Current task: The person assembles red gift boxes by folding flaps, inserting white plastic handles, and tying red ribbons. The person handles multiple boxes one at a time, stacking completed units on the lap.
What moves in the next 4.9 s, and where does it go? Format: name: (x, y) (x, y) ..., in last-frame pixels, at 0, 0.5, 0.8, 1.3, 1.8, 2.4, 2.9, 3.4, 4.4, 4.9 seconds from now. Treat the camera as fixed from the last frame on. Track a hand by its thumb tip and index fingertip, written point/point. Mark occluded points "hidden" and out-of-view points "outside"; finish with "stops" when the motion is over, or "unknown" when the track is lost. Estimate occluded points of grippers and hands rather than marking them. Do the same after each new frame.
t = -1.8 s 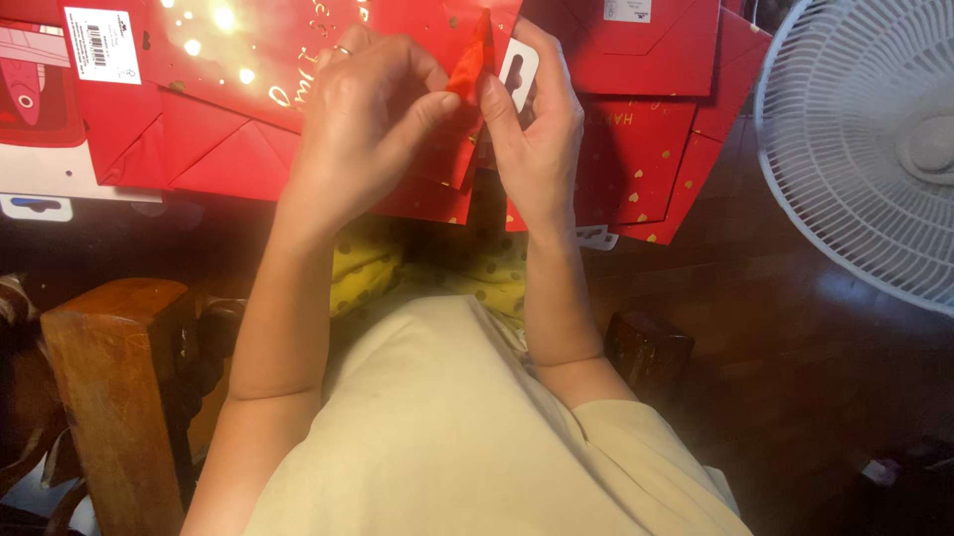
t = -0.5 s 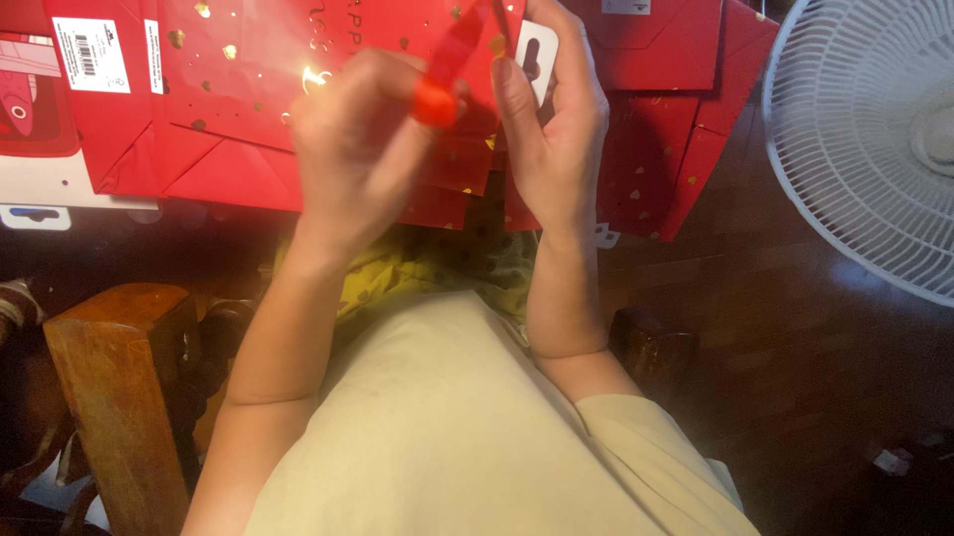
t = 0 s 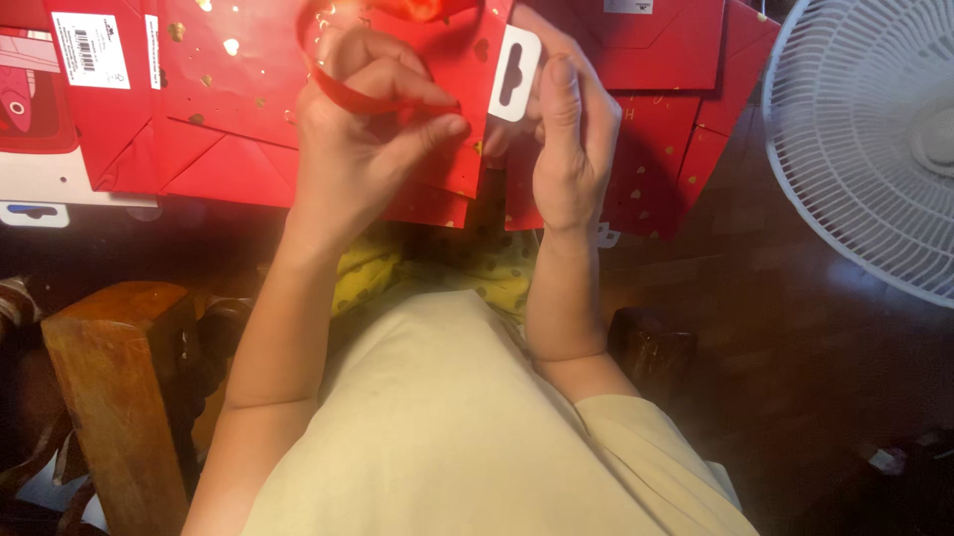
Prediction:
red Valentine's gift bag: (320, 52) (303, 55) (300, 56) (310, 56) (313, 58) (313, 71) (314, 82) (306, 86) (316, 84) (306, 83)
red satin ribbon: (316, 60) (284, 40) (281, 42) (295, 38) (297, 34) (236, 61) (266, 134) (248, 131) (331, 99) (271, 134)
left hand: (463, 121)/(436, 93) (413, 110)/(384, 103) (408, 122)/(375, 121) (407, 118)/(373, 115) (380, 89)/(356, 82) (424, 68)/(417, 30) (395, 30)/(390, 36) (331, 7)/(343, 30) (385, 66)/(353, 44) (404, 52)/(398, 50)
right hand: (560, 71)/(514, 30) (442, 136)/(464, 90) (432, 141)/(447, 100) (436, 124)/(448, 97) (454, 123)/(460, 83) (472, 127)/(482, 115) (402, 126)/(445, 58) (366, 151)/(381, 80) (449, 104)/(470, 112) (478, 101)/(470, 62)

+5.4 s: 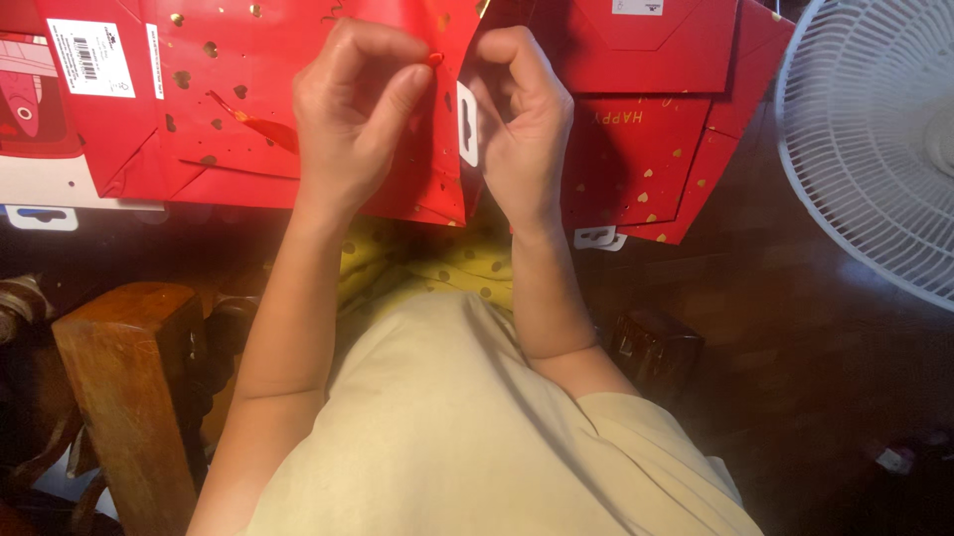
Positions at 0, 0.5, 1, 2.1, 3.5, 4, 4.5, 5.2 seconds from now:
red Valentine's gift bag: (313, 82) (318, 84) (321, 81) (324, 71) (138, 74) (138, 74) (151, 89) (290, 86)
red satin ribbon: (277, 134) (290, 136) (293, 137) (314, 123) (385, 43) outside hidden hidden
left hand: (422, 64)/(412, 54) (435, 65)/(448, 42) (433, 75)/(455, 44) (497, 36)/(482, 22) (254, 86)/(254, 58) outside (100, 49)/(48, 10) (147, 58)/outside
right hand: (463, 71)/(466, 68) (484, 69)/(486, 56) (481, 66)/(492, 54) (540, 46)/outside outside unknown

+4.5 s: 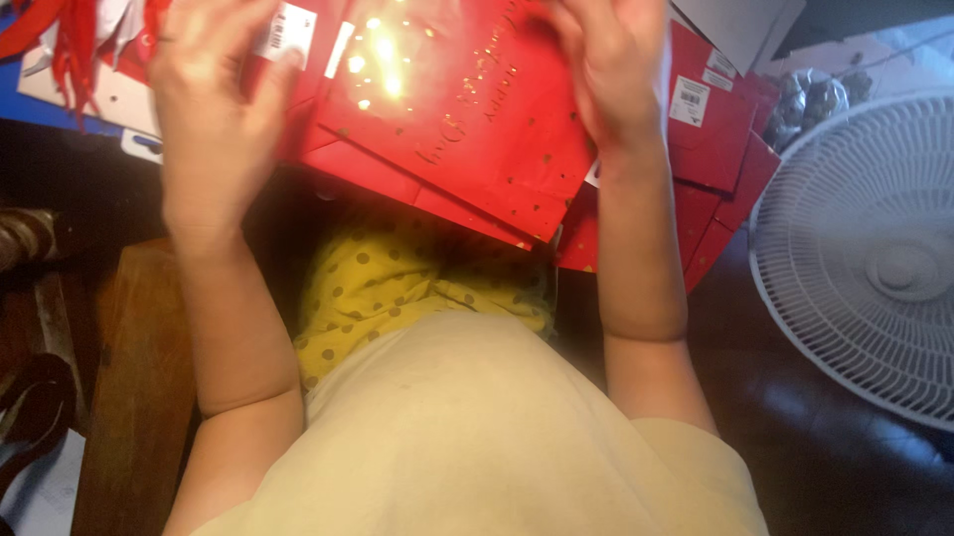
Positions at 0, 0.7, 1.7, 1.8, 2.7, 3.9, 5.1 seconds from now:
red Valentine's gift bag: (462, 104) (517, 124) (583, 131) (580, 121) (555, 121) (589, 139) (518, 86)
left hand: (285, 58)/(263, 22) (329, 75)/(316, 24) (530, 206)/(496, 74) (549, 244)/(534, 119) (460, 24)/(456, 37) (443, 5)/outside (556, 204)/(583, 172)
right hand: outside/(578, 13) (603, 150)/(590, 126) (588, 191)/(601, 170) (553, 213)/(585, 174) (449, 84)/(452, 79) (516, 158)/(525, 138) (701, 33)/(693, 20)

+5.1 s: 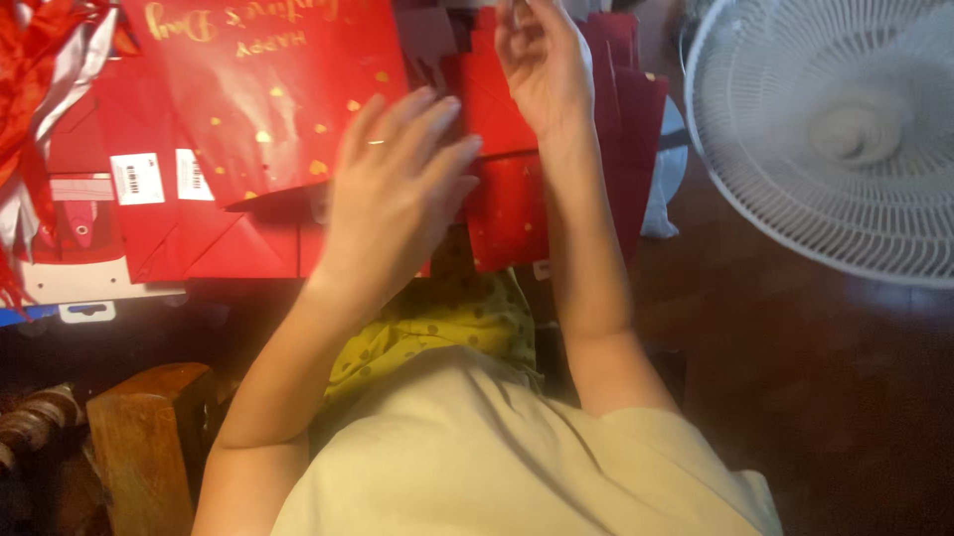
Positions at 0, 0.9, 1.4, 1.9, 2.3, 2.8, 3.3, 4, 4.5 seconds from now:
red Valentine's gift bag: (268, 74) (318, 136) (330, 155) (331, 143) (346, 148) (455, 161) (550, 154) (560, 134) (557, 113)
left hand: (459, 176)/(463, 135) (219, 168)/(47, 66) (216, 107)/(158, 46) (281, 161)/(256, 129) (305, 177)/(247, 120) (404, 195)/(344, 121) (519, 210)/(496, 126) (556, 209)/(550, 127) (341, 210)/(298, 175)
right hand: outside (431, 73)/outside (404, 57)/outside (433, 98)/(416, 95) (423, 133)/(451, 63) (530, 144)/(570, 89) (612, 138)/(656, 99) (591, 113)/(632, 72) (395, 194)/(389, 165)

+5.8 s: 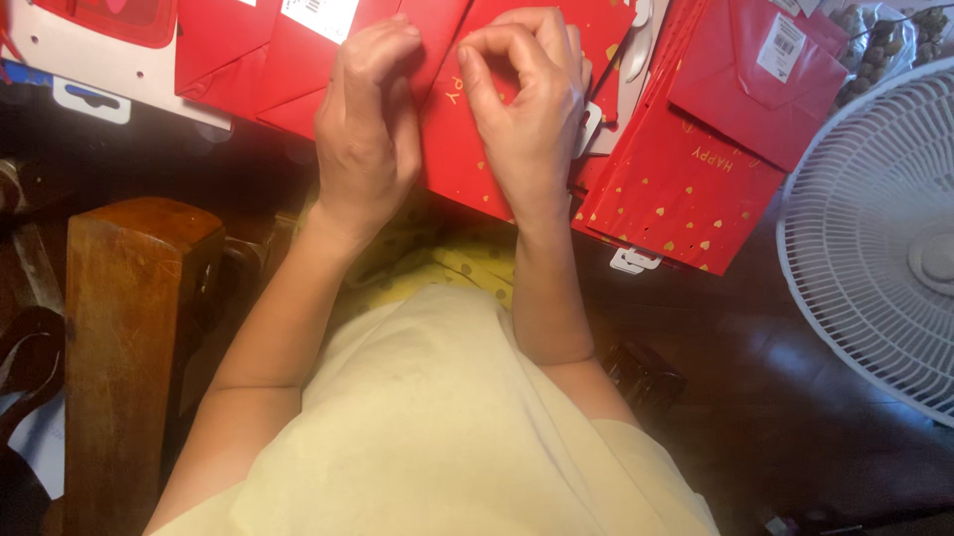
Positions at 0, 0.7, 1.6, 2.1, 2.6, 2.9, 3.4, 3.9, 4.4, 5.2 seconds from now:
red Valentine's gift bag: (440, 74) (436, 65) (433, 57) (430, 48) (448, 58) (441, 70) (452, 79) (463, 74) (455, 88) (467, 86)
red satin ribbon: (568, 139) (568, 139) (568, 139) (568, 139) (568, 139) (568, 139) (568, 139) (575, 130) (578, 120) (531, 54)
left hand: (395, 79)/(407, 35) (419, 75)/(403, 21) unknown
right hand: (461, 52)/(474, 53) (450, 62)/(461, 61) (476, 64)/(482, 18) (474, 66)/(478, 24) (566, 101)/(557, 79) (590, 122)/(587, 98) (600, 143)/(658, 98) (576, 147)/(623, 106) (557, 160)/(574, 142) (549, 165)/(581, 116)

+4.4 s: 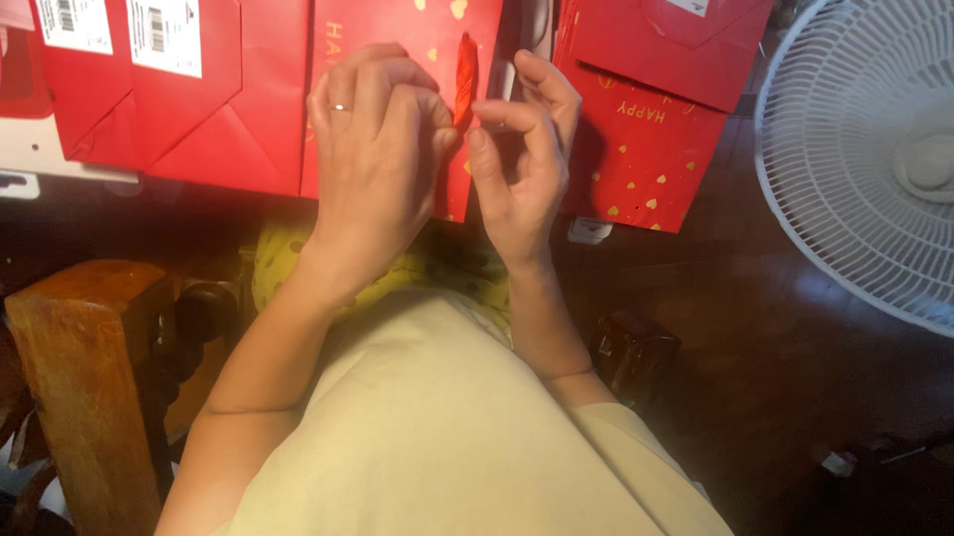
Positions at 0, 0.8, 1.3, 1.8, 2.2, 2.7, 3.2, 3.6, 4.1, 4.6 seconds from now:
red Valentine's gift bag: (313, 74) (309, 68) (328, 65) (322, 67) (324, 65) (316, 62) (302, 55) (309, 53) (317, 61) (319, 60)
red satin ribbon: (465, 82) (350, 18) (357, 14) (385, 28) (387, 44) (381, 30) (367, 26) (394, 26) (413, 23) (421, 23)
left hand: (438, 136)/(428, 118) (431, 158)/(458, 124) (427, 112)/(423, 107) (422, 131)/(411, 121) (441, 145)/(424, 125) (438, 135)/(414, 115) (435, 116)/(416, 97) (444, 115)/(423, 94) (446, 120)/(438, 73) (447, 116)/(441, 73)
right hand: (470, 129)/(481, 107) (465, 137)/(479, 78) (498, 137)/(512, 91) (471, 155)/(469, 124) (464, 153)/(476, 136) (456, 132)/(467, 118) (458, 114)/(461, 96) (459, 103)/(464, 78) (479, 95)/(473, 96) (473, 92)/(464, 87)

